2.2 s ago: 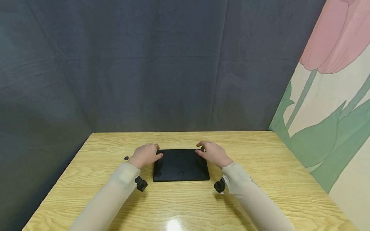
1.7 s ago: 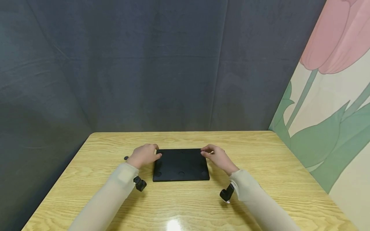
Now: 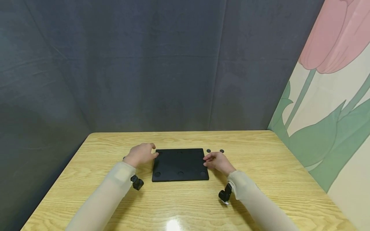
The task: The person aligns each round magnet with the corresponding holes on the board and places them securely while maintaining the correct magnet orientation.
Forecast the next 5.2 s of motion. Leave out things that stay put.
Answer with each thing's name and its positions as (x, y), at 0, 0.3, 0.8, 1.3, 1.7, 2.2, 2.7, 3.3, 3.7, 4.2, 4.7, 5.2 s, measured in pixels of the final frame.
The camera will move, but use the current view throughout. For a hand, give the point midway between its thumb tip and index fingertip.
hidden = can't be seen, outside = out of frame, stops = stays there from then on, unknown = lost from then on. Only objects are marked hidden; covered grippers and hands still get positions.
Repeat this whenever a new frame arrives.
left hand: (161, 151) (161, 152) (161, 151) (154, 148) (144, 144) (130, 143) (126, 146) (128, 153) (129, 156) (129, 158) stops

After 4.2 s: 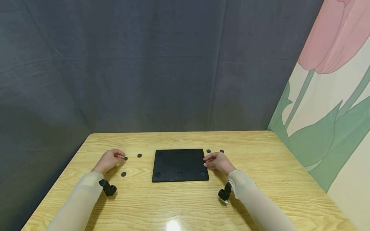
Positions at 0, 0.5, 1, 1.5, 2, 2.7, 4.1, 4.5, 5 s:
round black magnet: (125, 158) (125, 159) (125, 158) (126, 158) (125, 158) (135, 148) (158, 168) (158, 172) (158, 173)
left hand: (129, 159) (129, 159) (129, 160) (129, 160) (129, 159) (138, 149) (162, 169) (162, 173) (162, 175)

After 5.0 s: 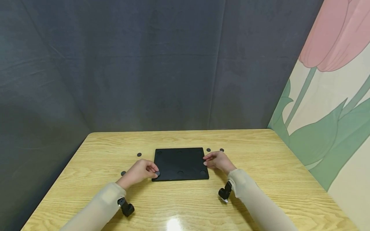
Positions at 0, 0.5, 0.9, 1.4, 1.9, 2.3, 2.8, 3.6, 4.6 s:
left hand: (162, 174) (162, 174) (162, 175) (162, 175) (162, 174) (162, 174) (161, 171) (141, 159) (126, 164)

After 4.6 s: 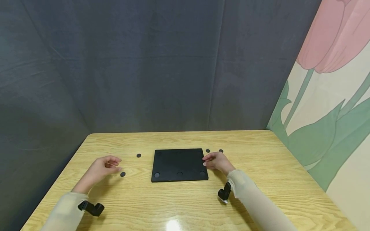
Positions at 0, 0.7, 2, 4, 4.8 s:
round black magnet: (123, 174) (123, 174) (123, 174) hidden (129, 165)
left hand: (125, 165) (127, 172) (126, 176) unknown

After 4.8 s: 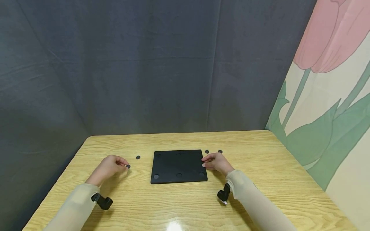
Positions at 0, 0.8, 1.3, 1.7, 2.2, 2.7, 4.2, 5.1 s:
round black magnet: (128, 166) (146, 153) (153, 149) (157, 150) (158, 153) stops
left hand: (132, 168) (150, 154) (157, 150) (161, 151) (163, 153) stops

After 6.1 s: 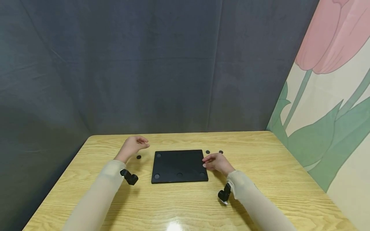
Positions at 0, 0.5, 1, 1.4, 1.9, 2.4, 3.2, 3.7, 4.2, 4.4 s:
left hand: (152, 143) (143, 144) (142, 151) (142, 154) (143, 156) stops

